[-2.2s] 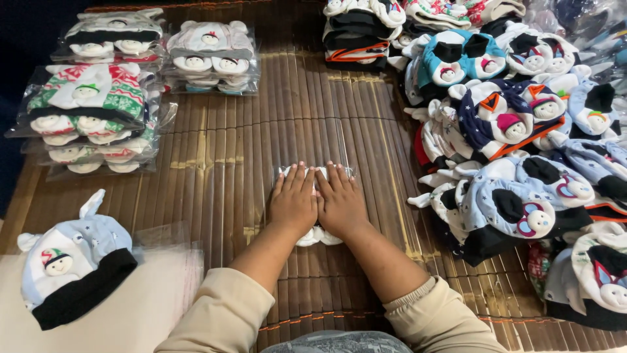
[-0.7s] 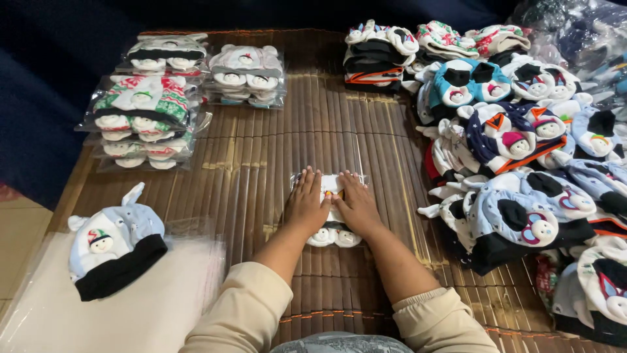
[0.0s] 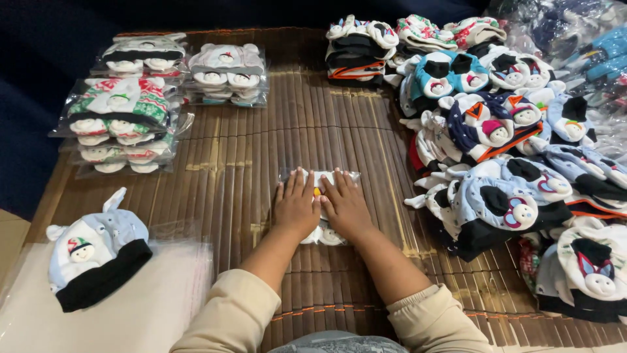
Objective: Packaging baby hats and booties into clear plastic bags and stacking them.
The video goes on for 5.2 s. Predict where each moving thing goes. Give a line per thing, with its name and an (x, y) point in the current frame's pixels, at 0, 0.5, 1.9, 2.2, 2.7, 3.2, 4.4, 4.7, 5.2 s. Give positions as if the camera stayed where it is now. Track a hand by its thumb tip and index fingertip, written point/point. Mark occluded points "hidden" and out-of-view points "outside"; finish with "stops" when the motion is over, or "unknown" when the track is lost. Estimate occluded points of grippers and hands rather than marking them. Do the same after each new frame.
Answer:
bagged white hat and booties set with orange-eared bunny: (319, 206) (319, 206) (320, 214) (321, 215) (303, 224) (282, 199) (235, 68) (233, 61) (229, 60)
left hand: (317, 200)/(311, 174) (318, 204)/(311, 178) (291, 217)/(288, 216) (293, 221)/(278, 208) (275, 225)/(276, 216) (258, 208)/(251, 189) (204, 59)/(196, 40) (262, 73)/(245, 60) (287, 156)/(273, 133)
right hand: (323, 200)/(322, 178) (323, 203)/(322, 181) (315, 257)/(306, 225) (322, 265)/(306, 235) (315, 275)/(295, 243) (312, 223)/(304, 195) (304, 238)/(304, 211) (306, 233)/(304, 209) (301, 236)/(298, 208)

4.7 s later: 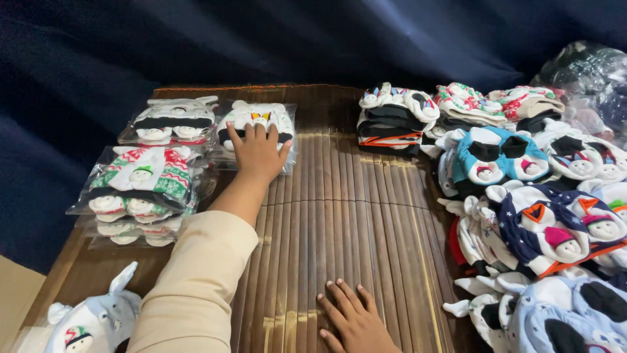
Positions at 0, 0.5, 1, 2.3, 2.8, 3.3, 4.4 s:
stack of hats with black and orange brims: (394, 121) (394, 121) (394, 121) (397, 120) (392, 120) (390, 143) (417, 220)
white bunny bootie: hidden hidden hidden (377, 100) (376, 103) (370, 125) (396, 193)
white bunny bootie: hidden hidden hidden (422, 106) (418, 113) (415, 133) (459, 209)
left hand: (287, 141)/(271, 125) (308, 231)/(294, 204) (320, 252)/(307, 226) (323, 252)/(308, 224) (322, 251)/(308, 225) (320, 249)/(308, 225) (318, 245)/(306, 223)
right hand: (322, 331)/(321, 297) (316, 338)/(315, 300) (337, 280)/(337, 245) (388, 134)/(375, 114) (382, 131)/(375, 119) (379, 155)/(368, 146) (416, 256)/(414, 216)

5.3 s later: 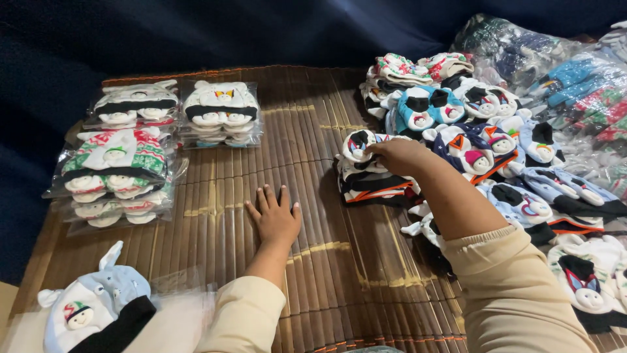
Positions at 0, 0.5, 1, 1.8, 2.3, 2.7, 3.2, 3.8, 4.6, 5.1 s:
white baby hat with blue-eared bunny and black brim: hidden hidden (383, 129) (300, 226) (302, 254) (301, 261) (301, 261) (307, 258) stops
white bunny bootie: (358, 145) (359, 144) (375, 119) (278, 238) (291, 285) (295, 289) (249, 265) stops
white bunny bootie: (409, 151) (411, 152) (381, 180) (326, 232) (321, 262) (324, 246) (365, 239) (370, 247) (364, 244) (367, 254)
left hand: (296, 205)/(283, 189) (297, 205)/(283, 189) (298, 205)/(284, 189) (240, 207)/(248, 200) (304, 296)/(290, 261) (308, 295)/(305, 276) (246, 291)/(252, 271) (317, 281)/(311, 250) (306, 287)/(306, 267) (310, 276)/(308, 270)
right hand: (381, 160)/(372, 154) (373, 157)/(373, 150) (392, 119)/(388, 117) (294, 257)/(289, 245) (315, 294)/(305, 263) (339, 279)/(321, 253) (366, 274)/(357, 250) (395, 293)/(389, 274) (374, 266)/(366, 249) (388, 251)/(379, 247)

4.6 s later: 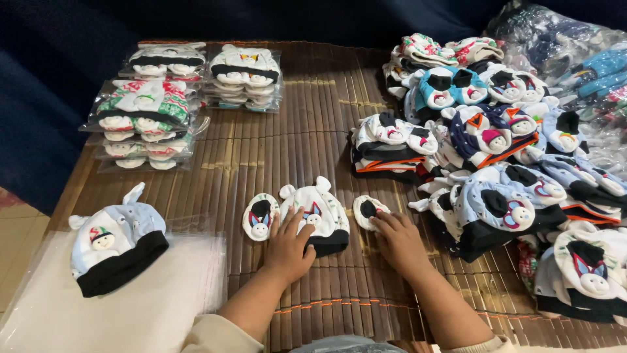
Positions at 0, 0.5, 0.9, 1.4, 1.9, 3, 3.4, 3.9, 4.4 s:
white baby hat with blue-eared bunny and black brim: (315, 220) (316, 220) (319, 217) (320, 211) (319, 213) (322, 210) (325, 208) (316, 209) (318, 210)
white bunny bootie: (261, 217) (261, 217) (261, 217) (261, 217) (261, 217) (259, 212) (268, 201) (347, 200) (310, 241)
white bunny bootie: (370, 213) (372, 219) (315, 252) (334, 241) (343, 240) stops
left hand: (311, 246)/(312, 228) (315, 235)/(314, 230) (310, 234)/(315, 227) (321, 236)/(323, 219) (323, 239)/(330, 223) (295, 236)/(286, 213) (320, 234)/(319, 215) (314, 239)/(310, 229) (291, 228)/(293, 221)
right hand: (378, 236)/(372, 219) (392, 218)/(384, 215) (321, 284)/(310, 262) (329, 263)/(326, 238) (334, 256)/(333, 236) (280, 237)/(274, 215) (276, 217)/(269, 196) (364, 206)/(358, 196) (315, 259)/(303, 238)

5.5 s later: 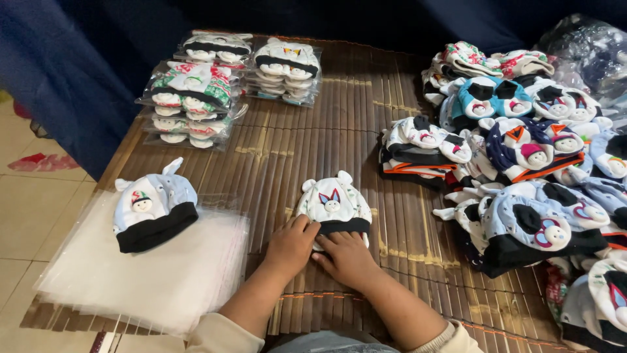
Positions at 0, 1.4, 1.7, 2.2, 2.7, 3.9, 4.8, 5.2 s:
left hand: (310, 233)/(317, 227) (316, 233)/(319, 236) (314, 235)/(319, 238) (313, 236)/(315, 239) (314, 242)/(315, 239) (290, 244)/(284, 212) (210, 257)/(205, 229) (211, 251)/(201, 223)
right hand: (318, 255)/(318, 239) (350, 236)/(356, 232) (352, 254)/(353, 239) (357, 243)/(356, 230) (327, 254)/(328, 253) (330, 229)/(331, 202) (250, 258)/(237, 228) (238, 234)/(224, 236)

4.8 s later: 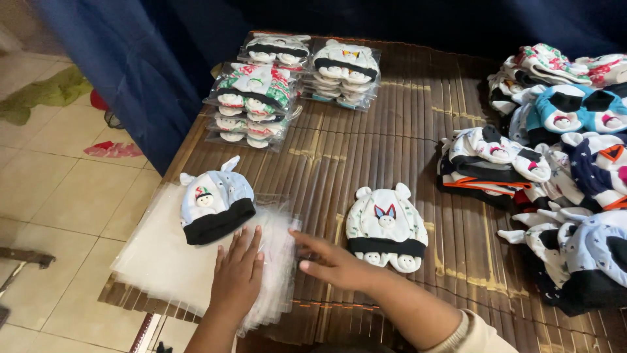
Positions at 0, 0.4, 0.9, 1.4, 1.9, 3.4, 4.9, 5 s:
white baby hat with blue-eared bunny and black brim: (386, 223) (386, 223) (386, 223) (386, 223) (386, 223) (417, 243) stops
white bunny bootie: (406, 262) (406, 262) (406, 262) (406, 262) (406, 262) (426, 293) hidden hidden
clear plastic bag: (240, 265) (245, 259) (317, 250) (326, 235) (322, 235) (318, 234) (311, 237) (311, 237)
left hand: (262, 258)/(258, 229) (263, 252)/(255, 223) (261, 243)/(242, 220) (329, 252)/(324, 224) (335, 244)/(316, 217) (395, 272)/(402, 264) (378, 260)/(375, 223) (362, 264)/(357, 229)
right hand: (305, 266)/(292, 233) (290, 239)/(276, 239) (373, 222)/(354, 230) (392, 249)/(378, 237) (404, 241)/(424, 235) (429, 254)/(441, 231) (414, 283)/(415, 253) (414, 282)/(415, 253)

